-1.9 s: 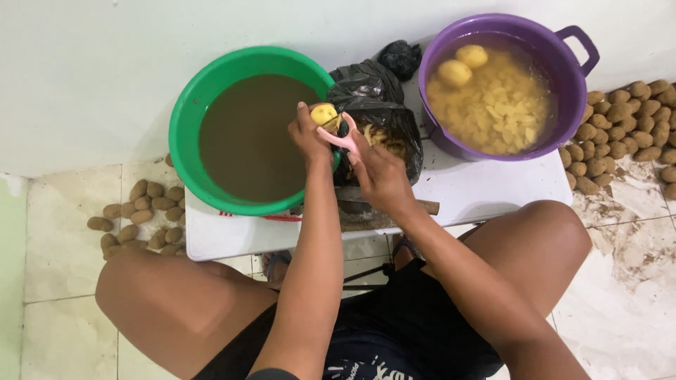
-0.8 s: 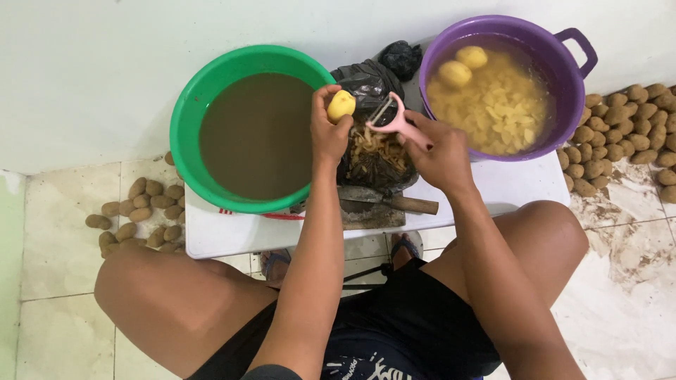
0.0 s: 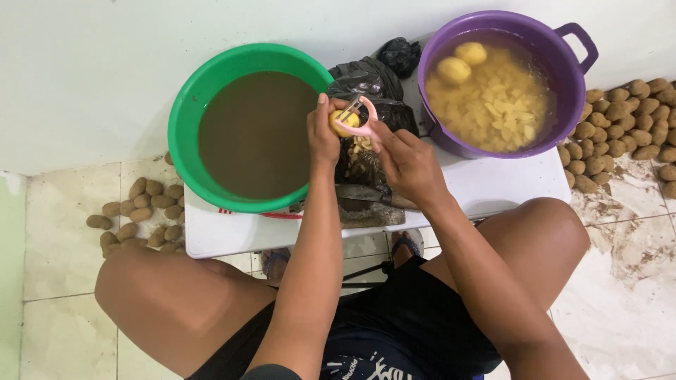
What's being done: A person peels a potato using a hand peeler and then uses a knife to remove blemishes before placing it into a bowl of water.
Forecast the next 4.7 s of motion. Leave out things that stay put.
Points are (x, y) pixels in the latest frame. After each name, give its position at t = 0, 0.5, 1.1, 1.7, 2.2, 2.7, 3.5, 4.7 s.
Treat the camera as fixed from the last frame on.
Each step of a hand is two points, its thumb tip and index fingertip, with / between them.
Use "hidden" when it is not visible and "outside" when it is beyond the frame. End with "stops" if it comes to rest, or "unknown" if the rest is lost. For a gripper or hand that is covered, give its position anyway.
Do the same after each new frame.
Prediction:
peeled yellow potato: (344, 122) (344, 124) (331, 118) (344, 124) (340, 125) (337, 125) (323, 117) (334, 107)
pink hand peeler: (365, 126) (363, 133) (363, 136) (361, 131) (357, 134) (354, 135) (353, 138) (390, 135)
left hand: (321, 98)/(357, 111) (319, 97)/(351, 112) (305, 96)/(341, 106) (321, 101)/(352, 118) (319, 102)/(348, 116) (316, 103)/(344, 113) (300, 103)/(325, 109) (330, 107)/(332, 84)
right hand: (380, 144)/(372, 122) (381, 149)/(370, 129) (379, 152)/(370, 133) (377, 152)/(367, 132) (374, 156)/(364, 132) (370, 156)/(360, 134) (367, 156)/(357, 137) (401, 151)/(395, 130)

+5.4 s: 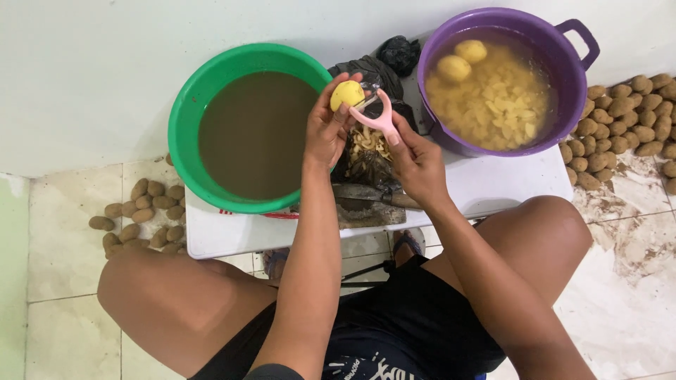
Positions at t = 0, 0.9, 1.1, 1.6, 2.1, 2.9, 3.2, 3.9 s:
peeled yellow potato: (346, 96) (360, 114) (360, 113) (357, 113) (355, 113) (358, 113) (354, 117) (346, 122)
pink hand peeler: (380, 118) (376, 124) (376, 125) (367, 128) (366, 129) (372, 127) (370, 128) (358, 134)
left hand: (346, 103)/(345, 75) (370, 127)/(363, 93) (370, 126)/(365, 98) (373, 123)/(361, 101) (370, 123)/(357, 101) (364, 129)/(367, 99) (331, 99)/(365, 101) (328, 96)/(354, 111)
right hand: (391, 136)/(388, 116) (383, 143)/(391, 115) (385, 146)/(386, 118) (375, 152)/(378, 124) (374, 156)/(377, 127) (382, 148)/(383, 119) (379, 150)/(380, 120) (368, 157)/(367, 129)

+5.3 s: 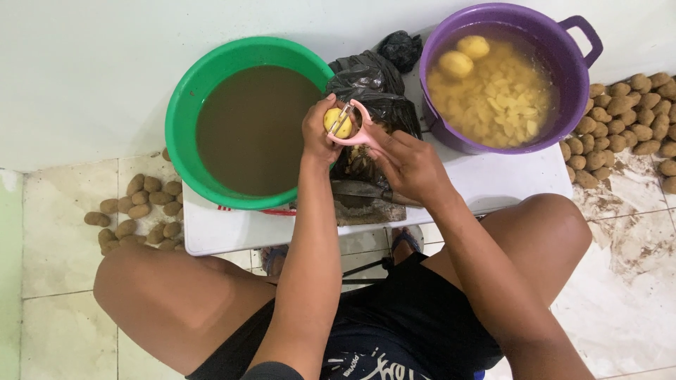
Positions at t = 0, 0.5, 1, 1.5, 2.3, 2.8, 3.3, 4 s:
peeled yellow potato: (337, 122) (340, 117) (335, 113) (339, 107) (348, 108) (349, 108) (355, 110) (347, 108)
pink hand peeler: (359, 132) (361, 129) (364, 132) (387, 129) (388, 128) (385, 132) (383, 132) (389, 126)
left hand: (329, 94)/(351, 114) (325, 95)/(350, 107) (318, 96)/(342, 103) (355, 100)/(345, 88) (374, 110)/(357, 91) (371, 112)/(358, 92) (378, 116)/(363, 95) (370, 111)/(356, 90)
right hand: (375, 151)/(364, 126) (375, 150)/(366, 126) (380, 151)/(374, 129) (396, 144)/(396, 113) (397, 144)/(396, 114) (394, 148)/(390, 119) (391, 146)/(390, 116) (396, 141)/(400, 111)

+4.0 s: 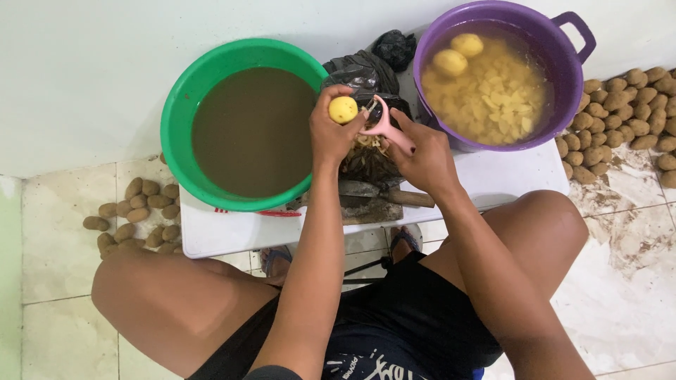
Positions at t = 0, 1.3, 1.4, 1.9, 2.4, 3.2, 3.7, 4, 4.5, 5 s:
peeled yellow potato: (342, 109) (337, 104) (336, 101) (323, 102) (326, 101) (331, 103) (330, 94) (322, 95) (340, 91) (340, 99)
pink hand peeler: (383, 126) (417, 132) (433, 152) (431, 163) (432, 167) (433, 179) stops
knife with wooden handle: (381, 192) (381, 192) (381, 192) (381, 192) (381, 192) (381, 192) (381, 192) (377, 192) (432, 134) (408, 132)
left hand: (365, 111)/(350, 90) (357, 101)/(333, 92) (351, 97)/(340, 93) (294, 90)/(333, 92) (299, 91)/(343, 99) (310, 91)/(345, 97) (336, 93)/(333, 80) (303, 91)/(336, 87) (347, 99)/(335, 80) (355, 104)/(339, 78)
right hand: (392, 141)/(395, 111) (422, 146)/(421, 121) (441, 163)/(433, 142) (443, 170)/(443, 154) (403, 158)/(398, 150) (389, 142)/(384, 128) (391, 199)/(395, 196) (396, 200)/(400, 199) (469, 164)/(460, 160) (436, 165)/(435, 152)

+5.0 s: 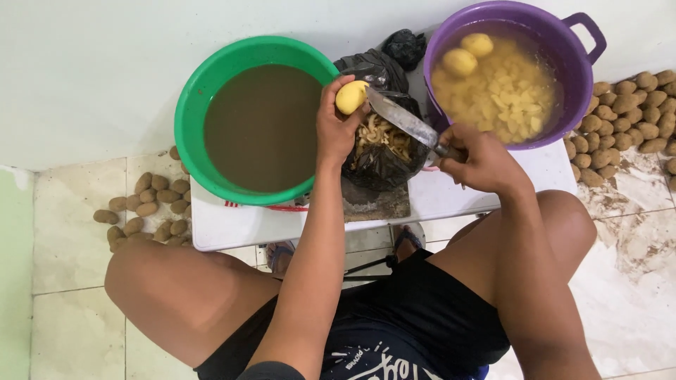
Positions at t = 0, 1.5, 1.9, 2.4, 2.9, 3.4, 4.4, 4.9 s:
left hand: (366, 101)/(351, 75) (350, 107)/(347, 78) (350, 112)/(347, 80) (352, 109)/(349, 80) (356, 105)/(346, 81) (350, 113)/(348, 82) (356, 106)/(349, 82) (363, 106)/(351, 84)

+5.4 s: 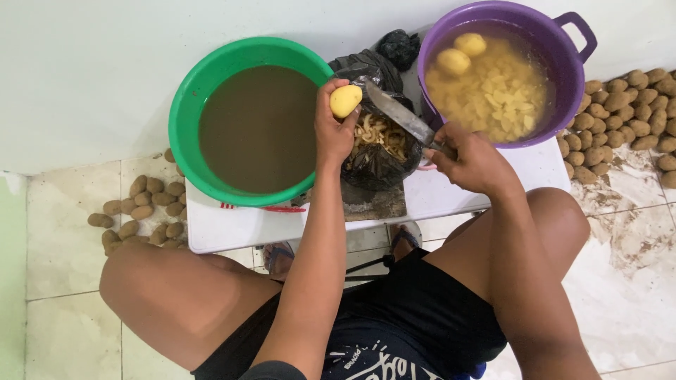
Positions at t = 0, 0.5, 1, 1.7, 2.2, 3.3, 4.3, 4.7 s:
left hand: (356, 105)/(344, 81) (359, 100)/(346, 77) (363, 103)/(343, 73) (357, 106)/(344, 71) (355, 114)/(349, 75) (361, 112)/(351, 75) (353, 119)/(352, 76) (359, 117)/(354, 77)
right hand: (437, 156)/(438, 146) (431, 155)/(433, 147) (437, 156)/(437, 142) (438, 153)/(439, 140) (441, 151)/(443, 140) (450, 149)/(447, 137) stops

